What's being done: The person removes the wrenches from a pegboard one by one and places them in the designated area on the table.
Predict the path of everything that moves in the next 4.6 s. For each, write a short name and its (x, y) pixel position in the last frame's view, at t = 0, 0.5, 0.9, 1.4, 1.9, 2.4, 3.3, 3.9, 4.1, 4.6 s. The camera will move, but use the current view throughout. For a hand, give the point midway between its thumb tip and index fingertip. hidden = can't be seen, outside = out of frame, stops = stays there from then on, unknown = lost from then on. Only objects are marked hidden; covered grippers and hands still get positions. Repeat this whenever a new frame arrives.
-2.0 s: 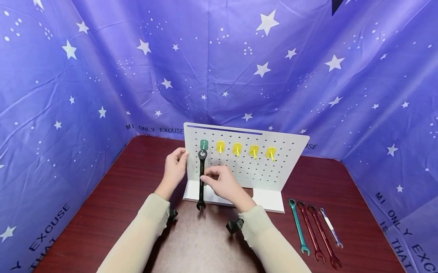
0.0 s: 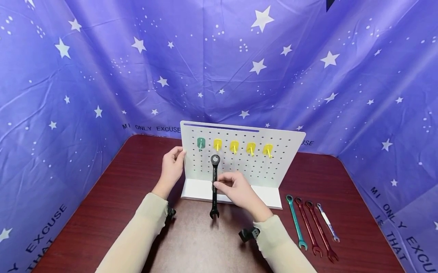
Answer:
black wrench: (215, 187) (222, 190) (228, 193) (232, 193) (239, 195) (245, 197) (260, 199) (272, 200) (274, 200) (287, 204)
right hand: (217, 185) (223, 189) (230, 190) (235, 191) (242, 192) (249, 195) (264, 195) (276, 196) (279, 197) (292, 199)

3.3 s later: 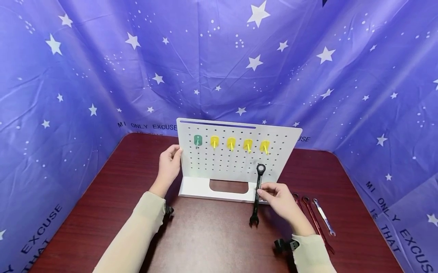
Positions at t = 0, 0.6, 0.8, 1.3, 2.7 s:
black wrench: (257, 196) (270, 196) (272, 197) (284, 200) (333, 217)
right hand: (261, 192) (273, 193) (276, 194) (289, 195) (336, 212)

